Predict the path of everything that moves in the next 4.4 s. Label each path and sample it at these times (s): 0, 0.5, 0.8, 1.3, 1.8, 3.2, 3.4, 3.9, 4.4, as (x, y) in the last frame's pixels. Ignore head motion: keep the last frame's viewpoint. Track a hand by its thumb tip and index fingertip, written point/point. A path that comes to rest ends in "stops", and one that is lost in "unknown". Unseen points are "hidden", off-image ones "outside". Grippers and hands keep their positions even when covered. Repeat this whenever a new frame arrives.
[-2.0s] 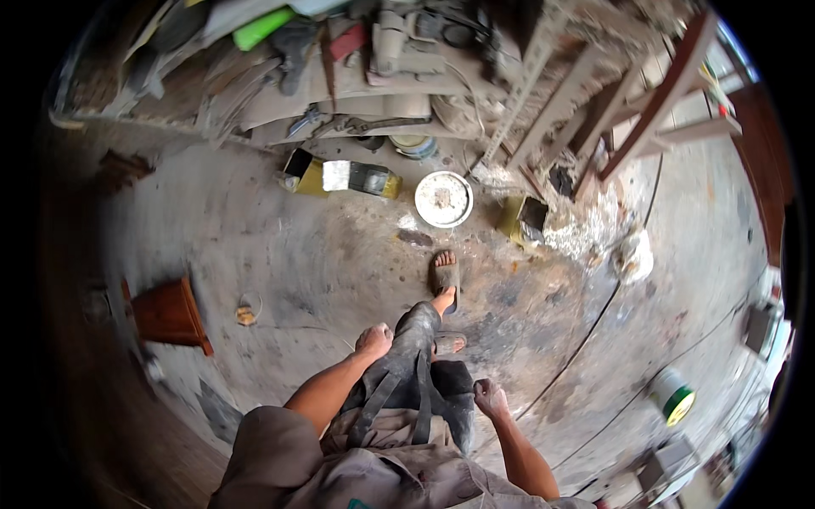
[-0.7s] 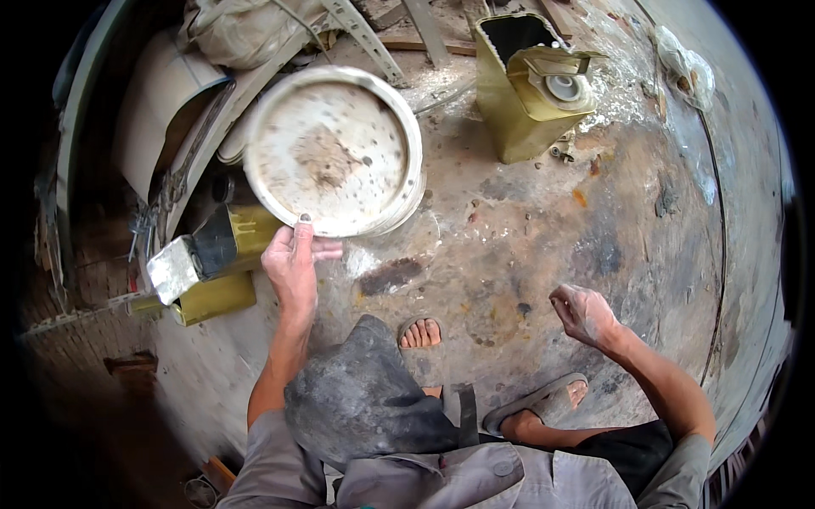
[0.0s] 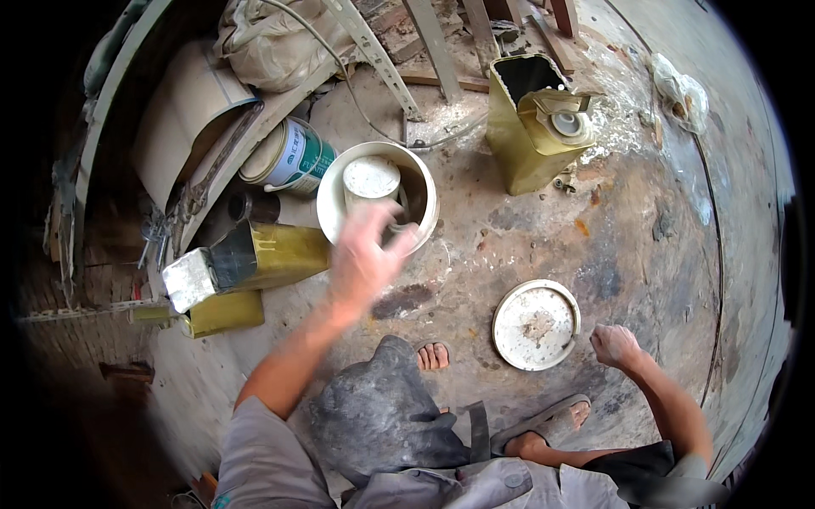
aluminium spray gun cup: (372, 187) (366, 190) (326, 191) (302, 201) (309, 218) (380, 264) (386, 273) (385, 278) (504, 244)
left hand: (414, 233)/(399, 212) (386, 196)/(339, 165) (335, 193)/(278, 167) (258, 192)/(267, 185) (260, 207)/(298, 191) (315, 230)/(352, 219) (325, 234)/(360, 225) (326, 238)/(362, 229) (514, 293)/(504, 213)
right hand: (594, 339)/(599, 341) (573, 320)/(577, 321) (570, 321)/(573, 323) (576, 315)/(577, 315) (575, 316)/(577, 316) (467, 336)/(442, 271) (460, 342)/(432, 283) (459, 344)/(435, 307) (559, 353)/(546, 328)

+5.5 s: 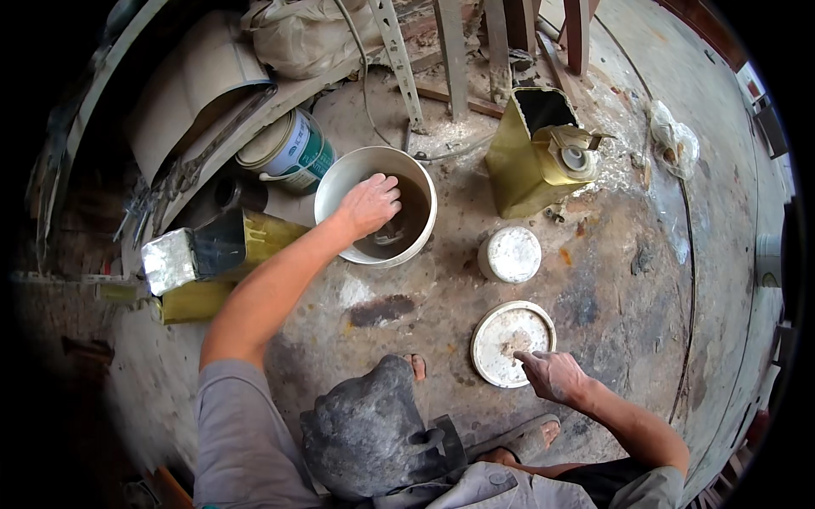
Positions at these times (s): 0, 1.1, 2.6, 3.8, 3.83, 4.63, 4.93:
metal cup lid with siphon tube: (387, 227) (373, 196) (403, 194) (599, 285) (592, 286) (558, 303) (560, 305)
left hand: (385, 211)/(387, 208) (337, 202)/(335, 199) (377, 219)/(383, 207) (365, 178)/(368, 164) (368, 184)/(369, 172) (392, 224)/(402, 208) (406, 228)/(408, 223)
right hand: (527, 370)/(520, 353) (524, 362)/(518, 349) (528, 279)/(526, 264) (611, 296)/(618, 294) (604, 298)/(613, 295) (558, 324)/(563, 318) (558, 327)/(564, 320)

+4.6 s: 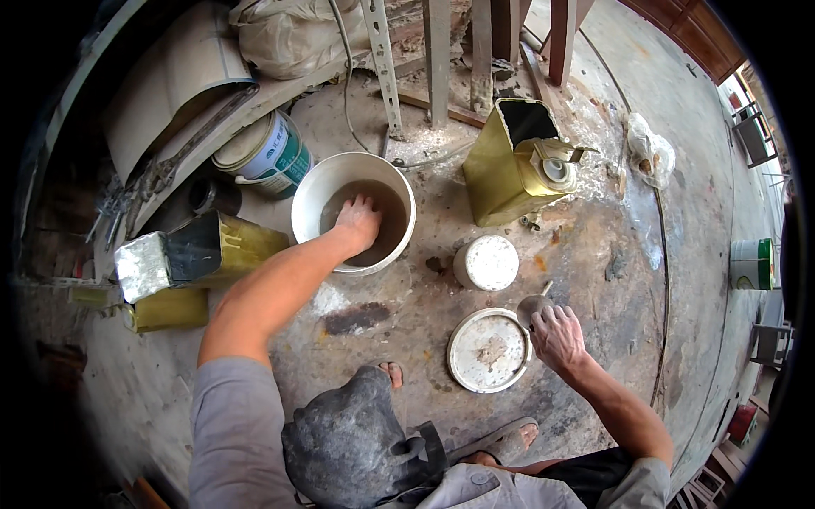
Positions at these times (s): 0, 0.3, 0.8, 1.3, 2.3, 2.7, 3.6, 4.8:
metal cup lid with siphon tube: (534, 309) (536, 312) (538, 311) (528, 324) stops
small metal nozzle cap: hidden hidden hidden (375, 211) (376, 228) (623, 240) (768, 303) (482, 261)
left hand: (367, 231)/(377, 215) (381, 235)/(383, 230) (373, 229)/(374, 220) (370, 225)/(375, 197) (363, 240)/(373, 216) (544, 251)/(575, 199) (657, 240)/(723, 214) (478, 273)/(475, 260)
right hand: (534, 330)/(539, 324) (534, 333)/(540, 326) (535, 333)/(541, 324) (524, 345)/(526, 338) (540, 331)/(542, 323) (536, 308)/(540, 301) (545, 321)/(551, 311) (529, 328)/(531, 315)

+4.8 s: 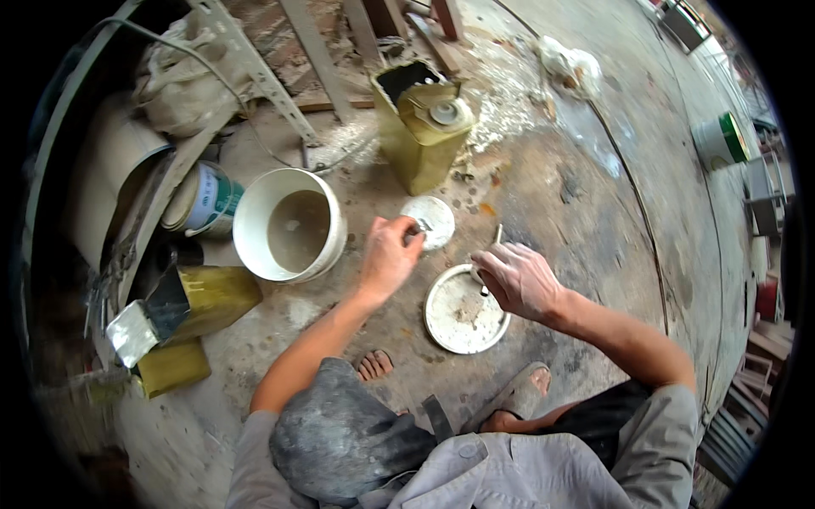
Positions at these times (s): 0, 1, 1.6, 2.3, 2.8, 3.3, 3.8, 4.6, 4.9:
small metal nozzle cap: (416, 228) (409, 227) (409, 227) (409, 227) (409, 227) (424, 222) (443, 238) (479, 268) (466, 276)
metal spray gun body: hidden (66, 288) (66, 288) (123, 244) (93, 297) (131, 338) (415, 284) (426, 285) (425, 287)
left hand: (429, 242)/(423, 231) (391, 288)/(388, 263) (271, 452)/(294, 462) (136, 272)/(121, 248) (85, 314)/(79, 291) (134, 374)/(125, 352) (359, 288)/(358, 291) (388, 290)/(404, 295) (393, 292)/(409, 302)
right hand: (491, 279)/(489, 266) (502, 278)/(492, 267) (462, 319)/(454, 311) (465, 310)/(452, 299) (444, 303)/(440, 292) (429, 233)/(422, 208) (517, 243)/(516, 222) (474, 291)/(470, 264) (467, 300)/(460, 272)

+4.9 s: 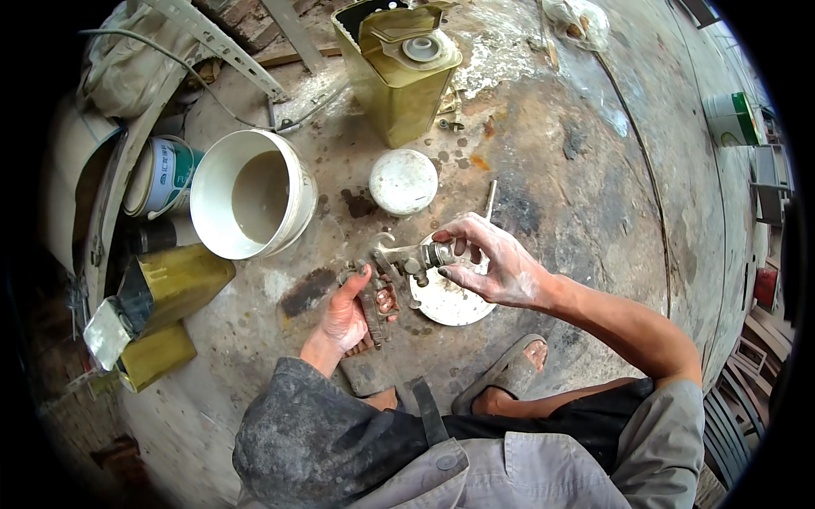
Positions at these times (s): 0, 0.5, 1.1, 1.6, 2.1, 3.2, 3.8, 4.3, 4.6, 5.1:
small metal nozzle cap: (442, 253) (428, 259) (437, 262) (437, 269) (440, 278) (435, 283) stops
metal spray gun body: (386, 271) (376, 277) (381, 280) (384, 285) (383, 289) (382, 290) stops
left hand: (363, 265)/(385, 273) (362, 268)/(389, 273) (372, 273)/(391, 277) (373, 278)/(395, 284) (373, 282)/(395, 290) (377, 285)/(400, 285) (377, 283)/(400, 294) (377, 286)/(399, 295) (374, 290)/(394, 291) (381, 287)/(398, 295)
right hand: (449, 273)/(441, 239) (442, 279)/(435, 244) (440, 274)/(451, 261) (442, 283)/(457, 267) (444, 294)/(456, 273) (453, 303)/(448, 263) (454, 303)/(453, 272) (450, 301)/(460, 278) (448, 275)/(462, 308) (454, 308)/(457, 273)

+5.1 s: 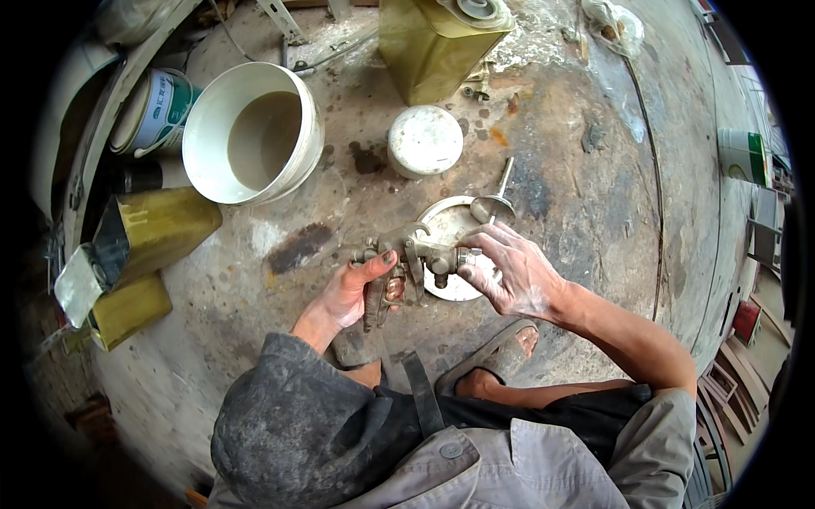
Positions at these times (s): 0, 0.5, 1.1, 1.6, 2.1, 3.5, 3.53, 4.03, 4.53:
right hand: (466, 284)/(472, 247) (469, 279)/(472, 242) (468, 280)/(475, 248) (468, 260)/(471, 261) (467, 280)/(475, 252) (462, 285)/(470, 252) (464, 288)/(471, 252) (460, 286)/(481, 272) (458, 285)/(462, 253)

